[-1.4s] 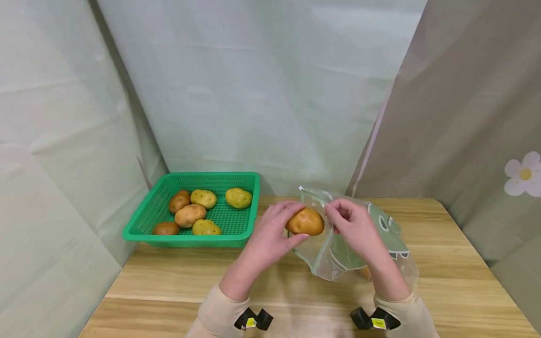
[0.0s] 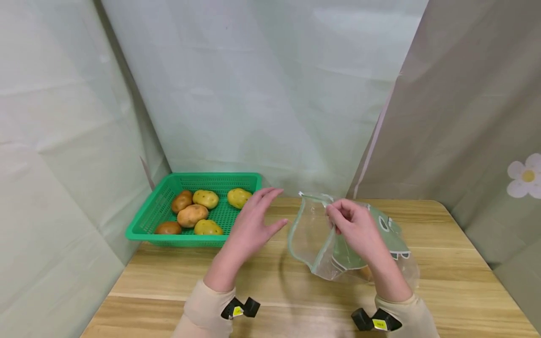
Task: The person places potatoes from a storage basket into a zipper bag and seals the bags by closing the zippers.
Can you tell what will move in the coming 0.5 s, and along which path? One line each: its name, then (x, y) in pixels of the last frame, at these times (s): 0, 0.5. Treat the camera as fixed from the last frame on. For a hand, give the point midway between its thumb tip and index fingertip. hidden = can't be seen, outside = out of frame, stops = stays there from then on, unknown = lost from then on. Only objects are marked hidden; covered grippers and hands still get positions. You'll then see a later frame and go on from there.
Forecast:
left hand: (276, 207) (256, 199)

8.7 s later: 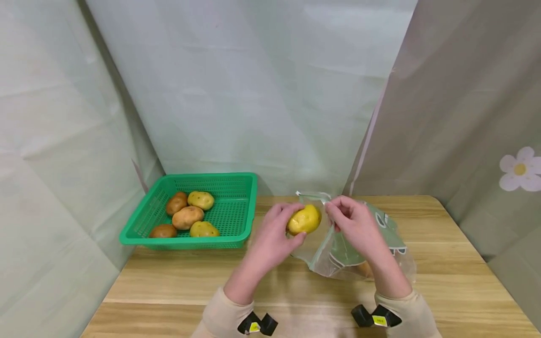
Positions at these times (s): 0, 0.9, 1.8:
yellow potato: (304, 220) (322, 244) (322, 244)
left hand: (296, 223) (294, 219) (255, 204)

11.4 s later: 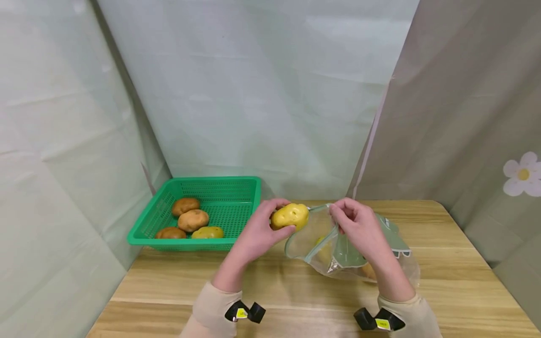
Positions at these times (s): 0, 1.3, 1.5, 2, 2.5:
yellow potato with dark spots: (290, 217) (336, 264) stops
left hand: (283, 217) (307, 224) (305, 224) (296, 218) (276, 211)

